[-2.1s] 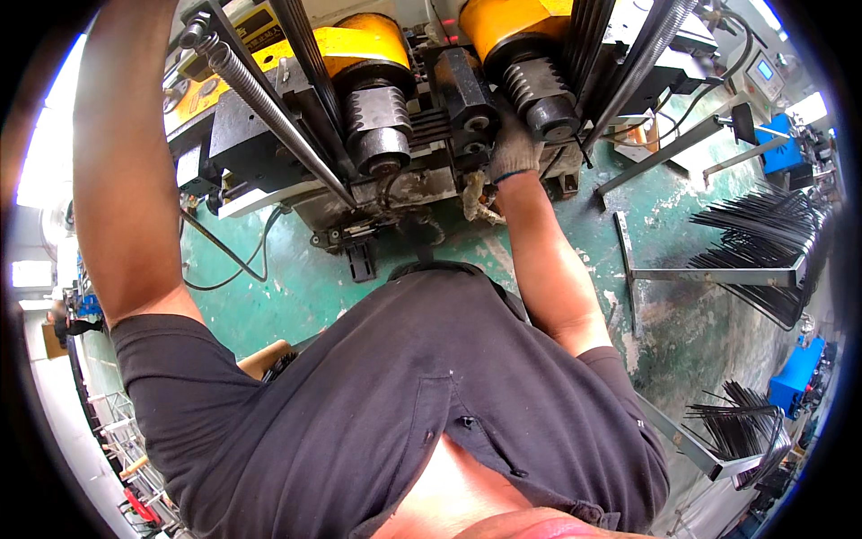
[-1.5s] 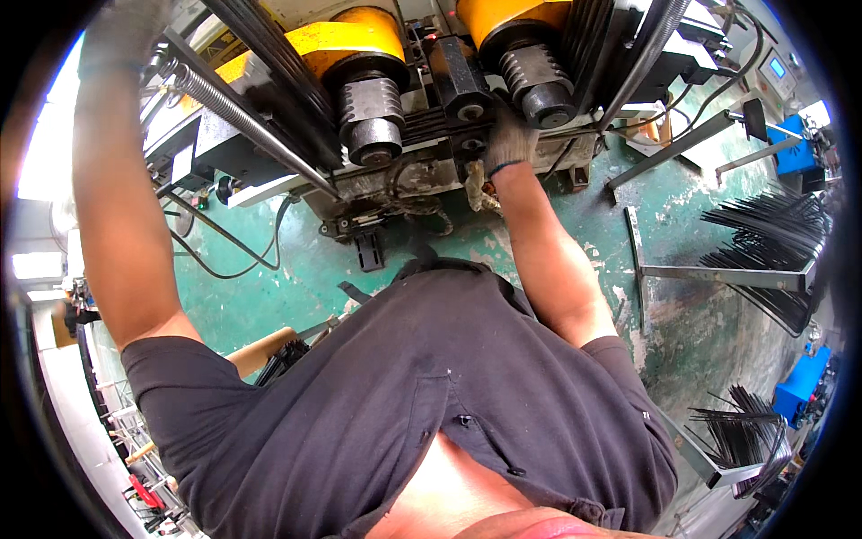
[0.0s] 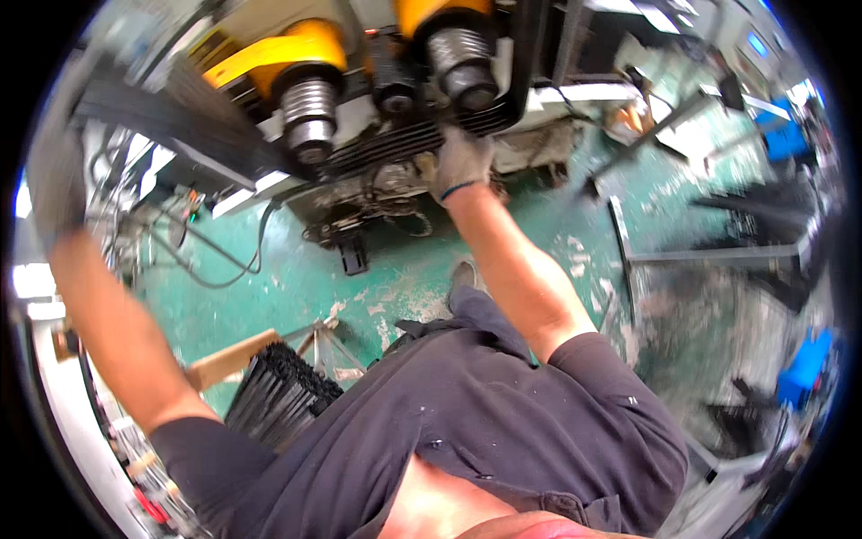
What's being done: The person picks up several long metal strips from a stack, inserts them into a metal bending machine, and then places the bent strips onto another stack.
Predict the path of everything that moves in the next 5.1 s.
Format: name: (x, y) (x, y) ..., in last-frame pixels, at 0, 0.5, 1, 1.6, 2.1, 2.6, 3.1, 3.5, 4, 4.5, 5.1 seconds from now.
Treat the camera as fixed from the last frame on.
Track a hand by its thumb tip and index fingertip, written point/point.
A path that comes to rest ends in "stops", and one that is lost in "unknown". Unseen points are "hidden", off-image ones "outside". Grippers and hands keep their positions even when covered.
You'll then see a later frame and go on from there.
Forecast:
bundle of dark metal strips: (407, 143) (632, 429) (676, 509) (765, 454) hidden hidden hidden hidden hidden hidden hidden
bundle of dark metal strips: hidden hidden hidden hidden hidden hidden hidden hidden hidden (282, 408) (302, 386)
left hand: (78, 99)/(85, 71) (455, 333)/(466, 302) (609, 401)/(610, 394) (613, 402)/(610, 393) (400, 452)/(395, 446) (346, 479)/(342, 471) (295, 444)/(295, 440) (285, 431)/(286, 426) (292, 434)/(292, 429) (257, 418)/(257, 411) (219, 423)/(218, 417)
right hand: (444, 113)/(453, 104) (676, 396)/(670, 395) (725, 486)/(728, 487) (773, 444)/(782, 438) (580, 336)/(578, 309) (317, 423)/(287, 406) (268, 380)/(270, 376) (277, 383)/(276, 377) (270, 409)/(276, 398) (392, 335)/(389, 318) (565, 195)/(567, 184)

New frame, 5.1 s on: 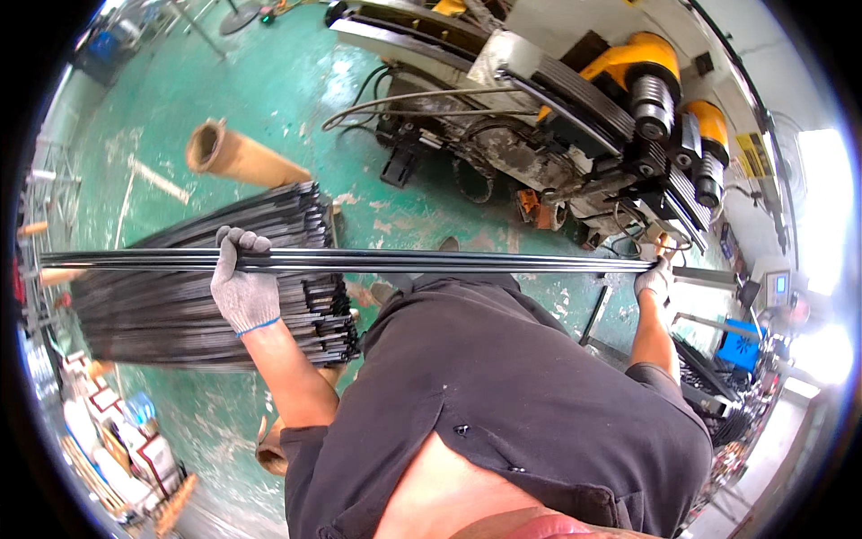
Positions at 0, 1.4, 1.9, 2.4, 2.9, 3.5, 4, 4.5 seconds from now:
bundle of dark metal strips: (384, 261) (589, 103) (594, 113) (609, 90) (602, 80) (543, 51) (500, 27) (528, 58)
left hand: (221, 239)/(224, 230) (454, 25)/(468, 33) (438, 13)/(453, 18) (419, 6)/(437, 10) (410, 3)/(431, 6) (457, 19)/(472, 23) (257, 5)/(273, 3) (258, 4)/(274, 3)
right hand: (652, 266)/(656, 261) (623, 151)/(625, 147) (606, 162)/(609, 155) (629, 174)/(615, 172) (617, 187)/(605, 184) (591, 182)/(587, 180) (561, 264)/(559, 265) (570, 283)/(559, 285)

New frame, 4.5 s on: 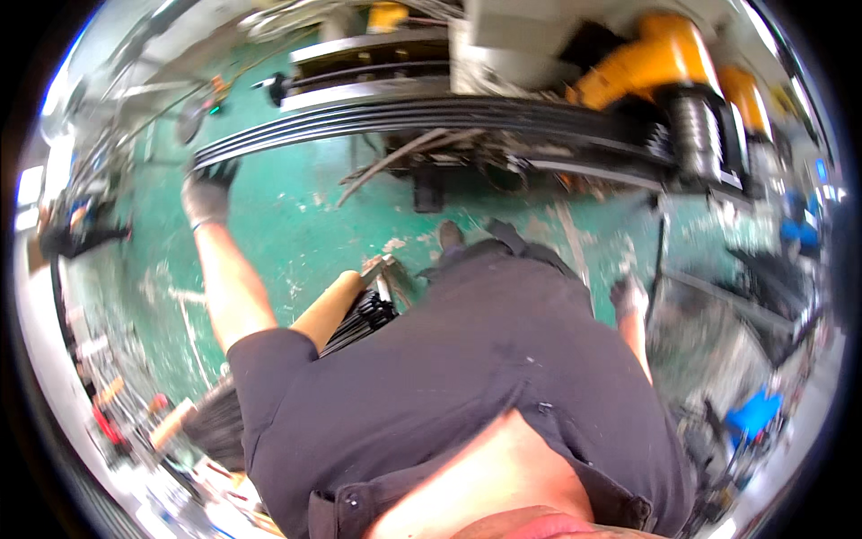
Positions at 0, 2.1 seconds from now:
bundle of dark metal strips: (539, 121) (660, 130)
left hand: (192, 164)/(208, 150) (441, 119)/(465, 108)
right hand: (633, 274)/(624, 276) (687, 207)/(685, 197)

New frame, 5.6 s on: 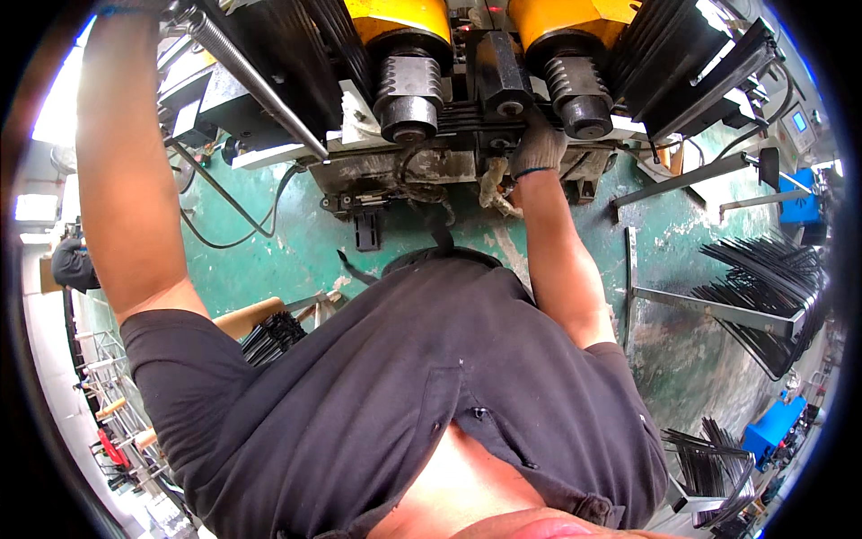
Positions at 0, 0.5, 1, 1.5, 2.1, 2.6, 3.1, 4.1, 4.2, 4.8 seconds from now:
bundle of dark metal strips: (461, 117) (453, 118) (477, 117) (522, 189) (641, 511) (701, 500) hidden hidden hidden hidden
right hand: (524, 107)/(528, 93) (520, 104)/(523, 93) (517, 100)/(525, 89) (541, 169)/(550, 159) (675, 508)/(671, 507) (698, 501)/(700, 502) (625, 440)/(630, 437) (258, 360)/(241, 351) (257, 359)/(240, 349) (254, 364)/(256, 352)

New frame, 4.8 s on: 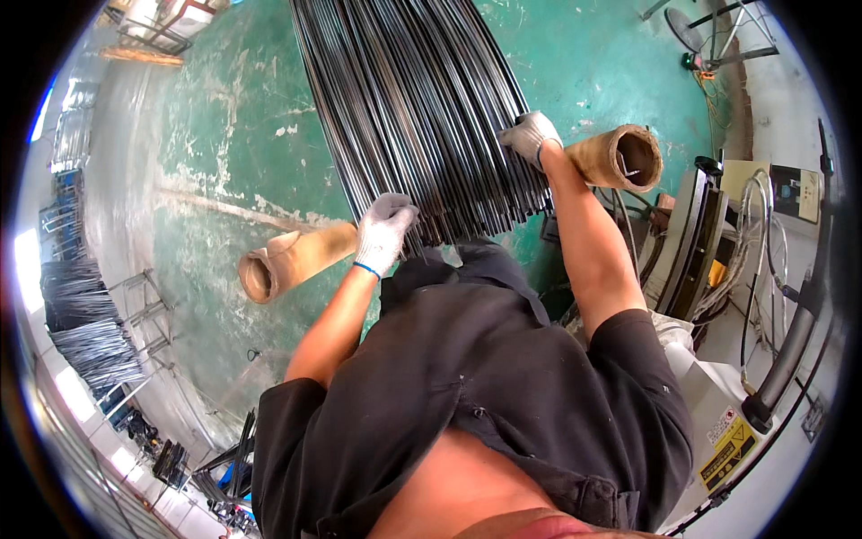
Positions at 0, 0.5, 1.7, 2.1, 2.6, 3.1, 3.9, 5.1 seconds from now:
bundle of dark metal strips: hidden hidden (376, 157) (373, 154) (433, 169) (461, 237) (559, 425) (630, 432)
left hand: (407, 210)/(407, 203) (430, 201)/(435, 198) (399, 190)/(398, 193) (396, 187)/(398, 193) (465, 213)/(472, 219) (469, 192)/(468, 196) (595, 417)/(602, 414) (703, 339)/(696, 347)
right hand: (503, 137)/(516, 139) (469, 133)/(477, 144) (417, 211)/(428, 210) (422, 221)/(435, 215) (462, 300)/(483, 283) (493, 403)/(501, 400) (532, 466)/(542, 460) (594, 464)/(597, 459)

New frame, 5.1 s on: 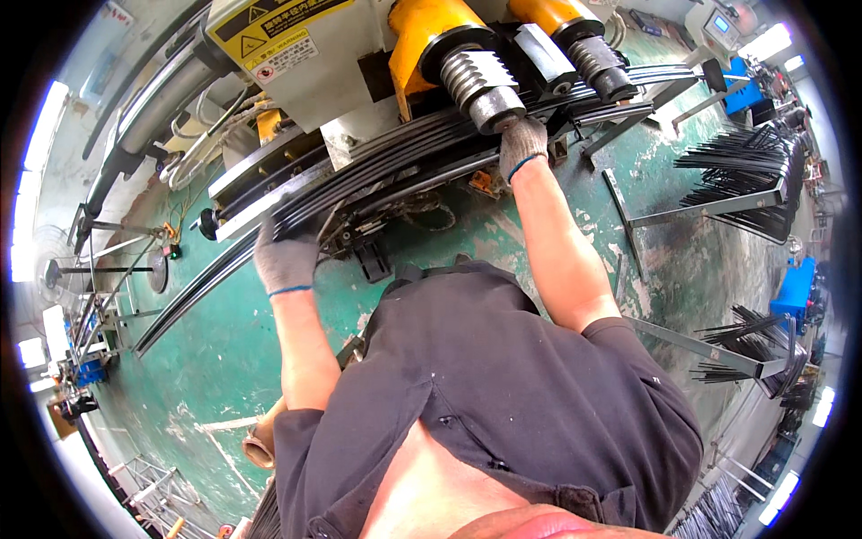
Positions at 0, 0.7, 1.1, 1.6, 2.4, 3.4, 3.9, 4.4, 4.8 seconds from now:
bundle of dark metal strips: (424, 137) (425, 139) (422, 147) (406, 150) (340, 179) (382, 171) (477, 148) stops
left hand: (264, 217)/(279, 201) (247, 211)/(258, 193) (290, 187)/(302, 175) (236, 230)/(246, 214) (156, 319)/(162, 302) (160, 312)/(169, 295) (207, 311)/(219, 294) (387, 215)/(381, 213) (397, 213)/(393, 205)
right hand: (506, 114)/(500, 109) (522, 125)/(509, 127) (542, 154)/(530, 157) (541, 171)/(534, 174) (531, 231)/(528, 235) (525, 232)/(523, 235) (532, 214)/(532, 221) (562, 190)/(565, 191) (563, 214)/(561, 221)

